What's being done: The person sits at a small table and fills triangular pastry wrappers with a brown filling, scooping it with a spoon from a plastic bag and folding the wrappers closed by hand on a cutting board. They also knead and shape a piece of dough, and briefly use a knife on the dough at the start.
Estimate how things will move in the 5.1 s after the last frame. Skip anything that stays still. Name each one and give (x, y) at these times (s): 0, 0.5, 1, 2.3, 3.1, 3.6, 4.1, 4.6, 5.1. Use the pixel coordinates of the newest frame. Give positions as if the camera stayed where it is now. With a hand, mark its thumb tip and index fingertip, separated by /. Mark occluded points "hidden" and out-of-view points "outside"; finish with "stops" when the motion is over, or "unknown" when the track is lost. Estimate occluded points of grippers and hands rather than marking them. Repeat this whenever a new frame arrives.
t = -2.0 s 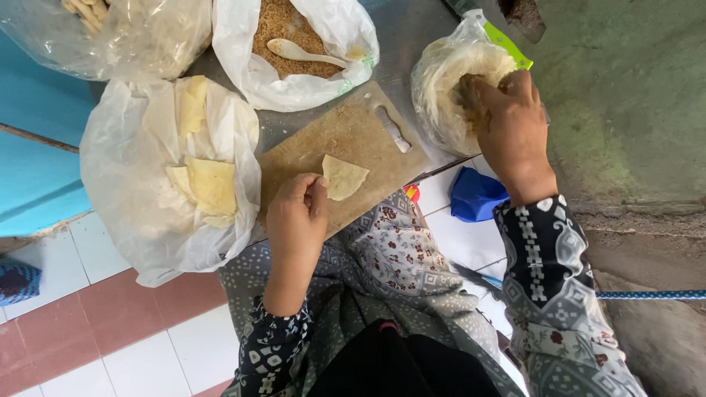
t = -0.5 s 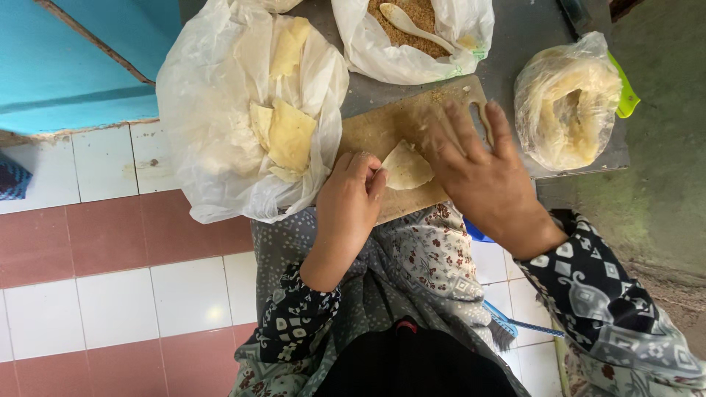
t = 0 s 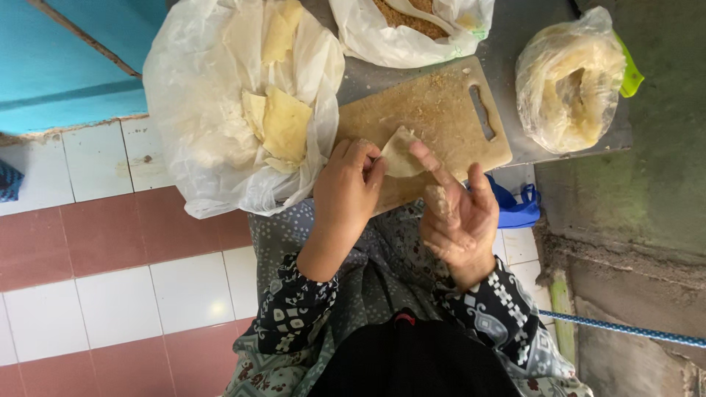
white plastic spoon: (409, 8) (409, 8) (409, 8) (409, 8) (409, 8) (409, 8) outside (450, 12) (425, 152)
left hand: (382, 161)/(374, 158) (383, 158)/(374, 157) (381, 159)/(373, 156) (375, 141)/(371, 141) (378, 155)/(370, 152) (384, 157)/(371, 156) (373, 156)/(368, 150) (375, 155)/(371, 140) (377, 158)/(371, 140)
right hand: (476, 169)/(415, 152) (480, 178)/(436, 164) (485, 216)/(468, 158) (499, 202)/(500, 141) (448, 146)/(405, 116) (442, 11)/outside outside (503, 9)/(499, 6) (479, 160)/(475, 150)

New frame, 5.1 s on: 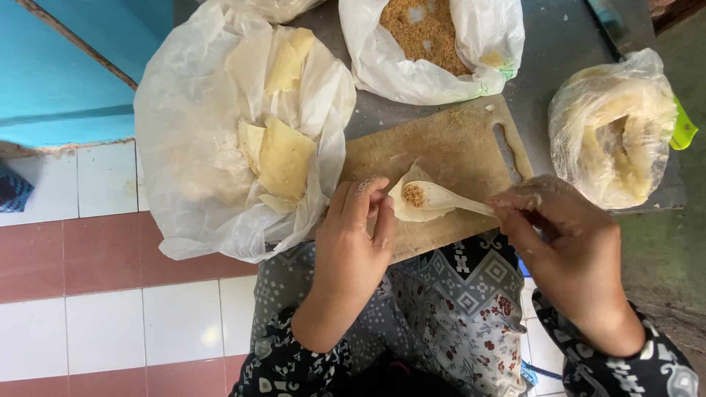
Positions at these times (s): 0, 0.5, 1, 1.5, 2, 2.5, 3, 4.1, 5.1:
white plastic spoon: (441, 198) (429, 218) (427, 89) (452, 157) (461, 140) (416, 36) stops
left hand: (385, 202)/(380, 182) (391, 202)/(378, 173) (397, 202)/(392, 157) (395, 208)/(393, 196) (397, 202)/(396, 195) (400, 207)/(398, 198) (400, 207)/(395, 192) (389, 206)/(400, 198) (401, 210)/(400, 198)
right hand: (505, 213)/(500, 200) (468, 276)/(459, 255) (478, 124)/(474, 84) (456, 192)/(478, 191) (488, 160)/(496, 164) (445, 212)/(464, 207) (427, 201)/(423, 190) (444, 249)/(422, 220) (434, 201)/(440, 164)

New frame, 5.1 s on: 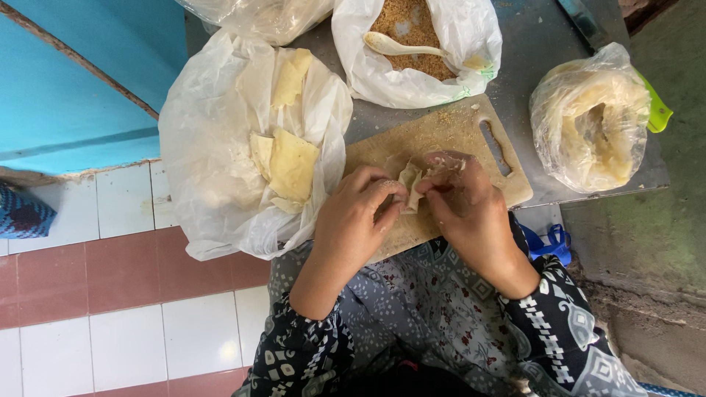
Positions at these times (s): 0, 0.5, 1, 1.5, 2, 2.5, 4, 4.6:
left hand: (400, 205)/(398, 194) (399, 206)/(396, 178) (395, 210)/(394, 192) (399, 212)/(402, 191) (396, 202)/(404, 182) (406, 197)/(411, 179) (402, 194)/(399, 179) (403, 191)/(410, 157)
right hand: (430, 195)/(433, 160) (415, 199)/(420, 162) (429, 223)/(415, 197) (421, 201)/(436, 174) (415, 215)/(413, 191) (417, 195)/(437, 170) (419, 195)/(427, 173) (414, 194)/(423, 164)

